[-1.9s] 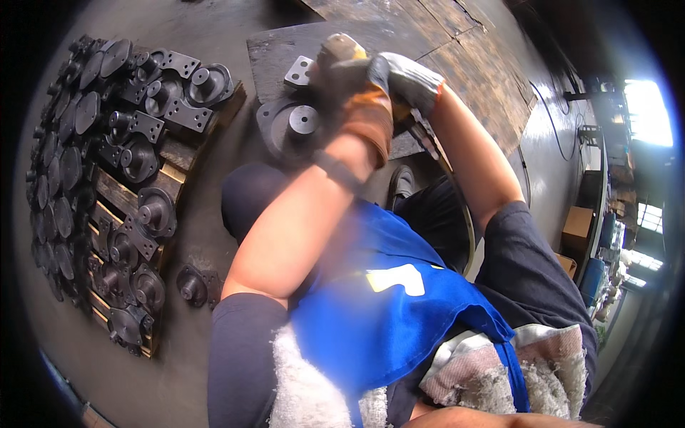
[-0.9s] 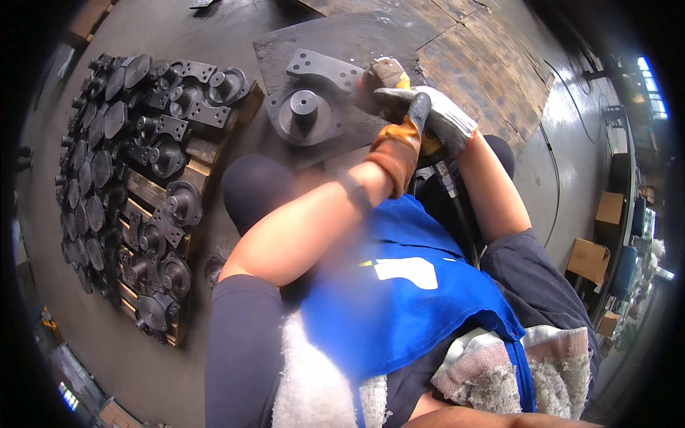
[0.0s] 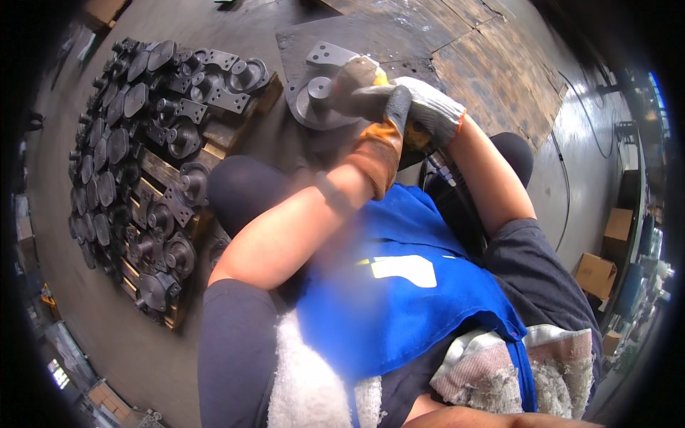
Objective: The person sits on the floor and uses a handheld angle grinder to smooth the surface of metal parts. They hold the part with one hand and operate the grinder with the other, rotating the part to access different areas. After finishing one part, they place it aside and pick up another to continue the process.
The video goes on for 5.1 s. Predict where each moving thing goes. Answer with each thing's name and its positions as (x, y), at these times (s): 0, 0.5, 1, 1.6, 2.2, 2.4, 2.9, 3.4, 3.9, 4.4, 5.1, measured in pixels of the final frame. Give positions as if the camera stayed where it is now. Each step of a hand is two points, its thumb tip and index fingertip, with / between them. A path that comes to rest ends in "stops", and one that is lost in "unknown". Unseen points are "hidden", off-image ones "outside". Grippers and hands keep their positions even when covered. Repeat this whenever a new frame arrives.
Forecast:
yellow pneumatic angle grinder: (389, 101) (466, 115) (464, 122) (459, 115) (451, 126) (436, 121) (413, 114) (416, 122) (415, 134) (417, 137) (408, 136)
metal casting with shaft and drilled flange: (326, 90) (326, 90) (325, 97) (336, 92) (343, 94) stops
left hand: (406, 131)/(400, 109) (301, 107)/(280, 126) (312, 119)/(296, 126) (338, 98)/(320, 80) (453, 177)/(456, 149) (441, 141)/(451, 134) (422, 115)/(426, 126) (419, 147)/(420, 137) (409, 167)/(414, 150) (399, 170)/(406, 157) (390, 173)/(393, 156)
right hand: (385, 103)/(376, 100) (463, 108)/(448, 107) (459, 112)/(441, 113) (451, 109)/(438, 111) (445, 128)/(430, 125) (430, 123)/(415, 126) (408, 115)/(398, 121) (411, 130)/(399, 132) (409, 147)/(397, 145) (406, 147)/(400, 150) (399, 150)/(388, 146)

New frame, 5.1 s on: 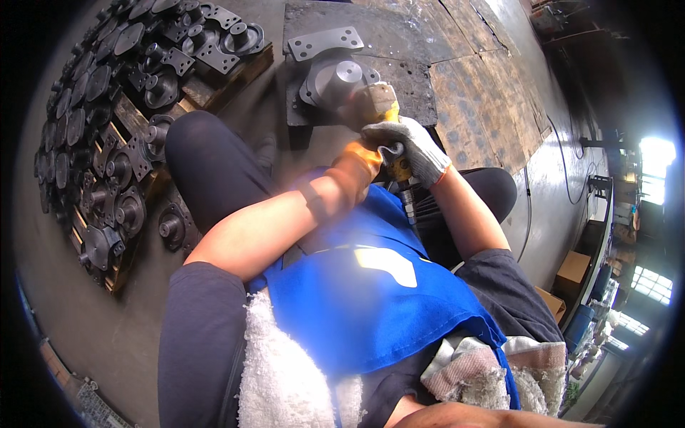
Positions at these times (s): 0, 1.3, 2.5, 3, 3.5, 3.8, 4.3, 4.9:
yellow pneumatic angle grinder: (390, 133) (402, 124) (385, 134) (400, 120) (451, 98) (441, 112) (416, 120) (390, 122)
metal casting with shaft and drilled flange: (337, 77) (337, 77) (337, 77) (337, 77) (341, 73) (300, 73) (352, 68) (352, 68)
left hand: (361, 167)/(369, 150) (372, 151)/(377, 143) (397, 157)/(398, 145) (386, 171)/(396, 151) (334, 50)/(312, 35) (281, 56)/(276, 42) outside (381, 147)/(397, 130)
right hand: (379, 142)/(368, 136) (394, 136)/(382, 129) (366, 136)/(361, 129) (383, 151)/(374, 132) (454, 94)/(439, 83) (446, 104)/(425, 101) (407, 143)/(395, 120) (376, 126)/(370, 125)

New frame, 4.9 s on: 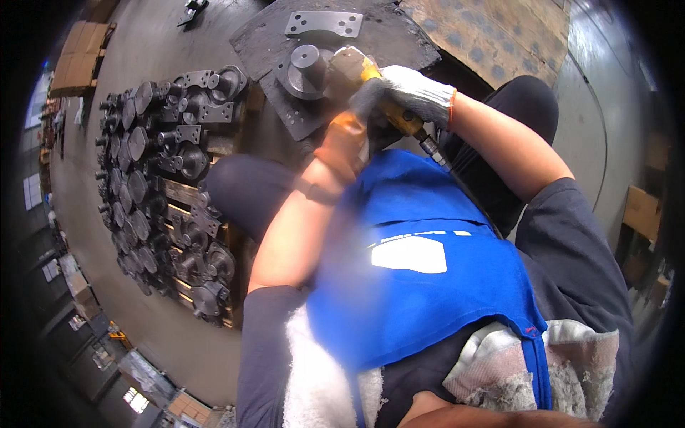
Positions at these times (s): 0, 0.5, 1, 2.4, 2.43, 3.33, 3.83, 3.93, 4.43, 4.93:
yellow pneumatic angle grinder: (379, 89) (380, 79) (378, 81) (368, 66) (370, 68) (381, 90) (380, 89) (386, 88) (383, 82) (378, 74)
left hand: (384, 120)/(391, 93) (372, 102)/(379, 81) (376, 95)/(384, 79) (356, 95)/(359, 78) (360, 95)/(363, 78) (369, 124)/(367, 112) (368, 123)/(367, 112) (369, 124)/(368, 114) (375, 129)/(371, 118) (363, 114)/(359, 92)
right hand: (366, 103)/(365, 102) (372, 102)/(364, 91) (379, 110)/(370, 99) (351, 79)/(344, 77) (356, 83)/(348, 80) (362, 101)/(358, 102) (362, 101)/(351, 103) (365, 101)/(355, 101) (378, 97)/(367, 93) (368, 86)/(362, 85)

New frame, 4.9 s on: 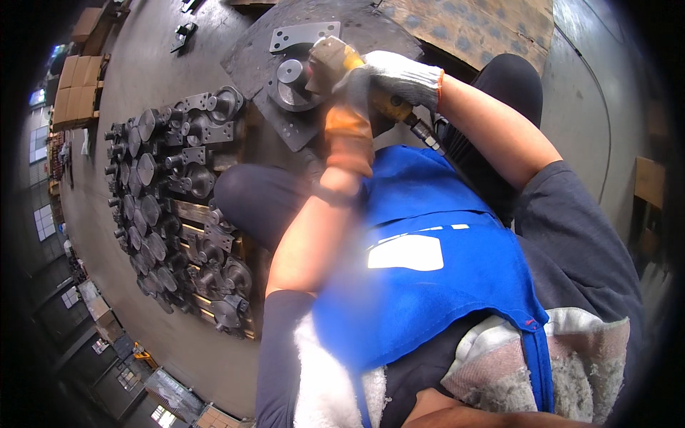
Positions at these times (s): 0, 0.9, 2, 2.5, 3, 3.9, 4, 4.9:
yellow pneumatic angle grinder: (364, 77) (351, 73) (413, 45) (439, 36) (440, 39) (404, 51) (404, 48) (429, 26)
metal casting with shaft and drilled flange: (302, 73) (302, 73) (305, 70) (307, 49) (322, 47) (329, 40) stops
left hand: (356, 118)/(349, 96) (352, 102)/(350, 93) (307, 84)/(278, 52) (309, 39)/(296, 46) (302, 56)/(268, 62) (410, 57)/(411, 54) (410, 63)/(412, 54) (388, 60)/(395, 54)
right hand: (354, 90)/(350, 89) (345, 93)/(328, 88) (401, 43)/(386, 50) (423, 32)/(404, 31) (428, 28)/(412, 38) (392, 54)/(384, 58) (393, 52)/(383, 56) (410, 39)/(415, 35)

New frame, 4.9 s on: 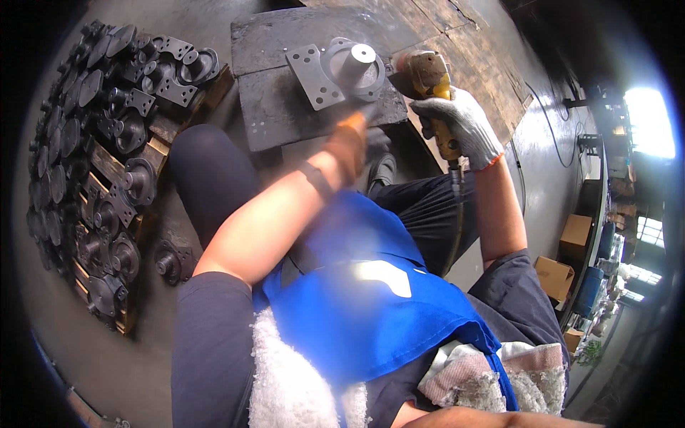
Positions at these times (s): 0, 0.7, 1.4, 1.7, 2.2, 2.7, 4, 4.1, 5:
yellow pneumatic angle grinder: (439, 105) (412, 104) (394, 92) (392, 91) (396, 89) (383, 87) (388, 93) (390, 92) (385, 80)
left hand: (376, 110)/(381, 108) (414, 141)/(420, 130) (404, 163)/(402, 149) (405, 161)/(403, 149) (407, 141)/(407, 130) (401, 163)/(404, 152) (408, 166)/(412, 151) (408, 168)/(414, 153) (417, 135)/(410, 116)
right hand: (420, 106)/(422, 105) (405, 121)/(413, 106) (395, 101)/(396, 89) (390, 100)/(390, 90) (391, 98)/(389, 85) (383, 96)/(387, 87) (378, 94)/(385, 90) (382, 95)/(388, 90) (373, 89)/(377, 78)

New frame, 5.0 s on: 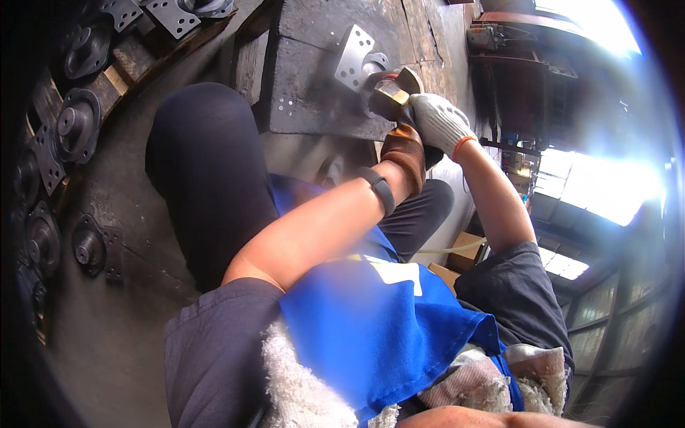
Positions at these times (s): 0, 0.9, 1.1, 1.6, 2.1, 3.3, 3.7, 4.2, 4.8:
yellow pneumatic angle grinder: (411, 112) (416, 72) (413, 70) (407, 63) (409, 68) (413, 68) (409, 68) (414, 66) (426, 66)
left hand: (411, 163)/(408, 145) (425, 125)/(425, 99) (427, 117)/(423, 98) (425, 109)/(419, 91) (426, 106)/(420, 96) (432, 109)/(424, 91) (426, 106)/(421, 90) (434, 110)/(426, 95) (438, 116)/(429, 100)
right hand: (410, 121)/(413, 112) (415, 85)/(410, 81) (409, 80)/(405, 80) (398, 71)/(396, 73) (400, 77)/(403, 82) (403, 74)/(404, 79) (403, 78)/(404, 80) (406, 69)/(408, 76) (411, 67)/(417, 74)

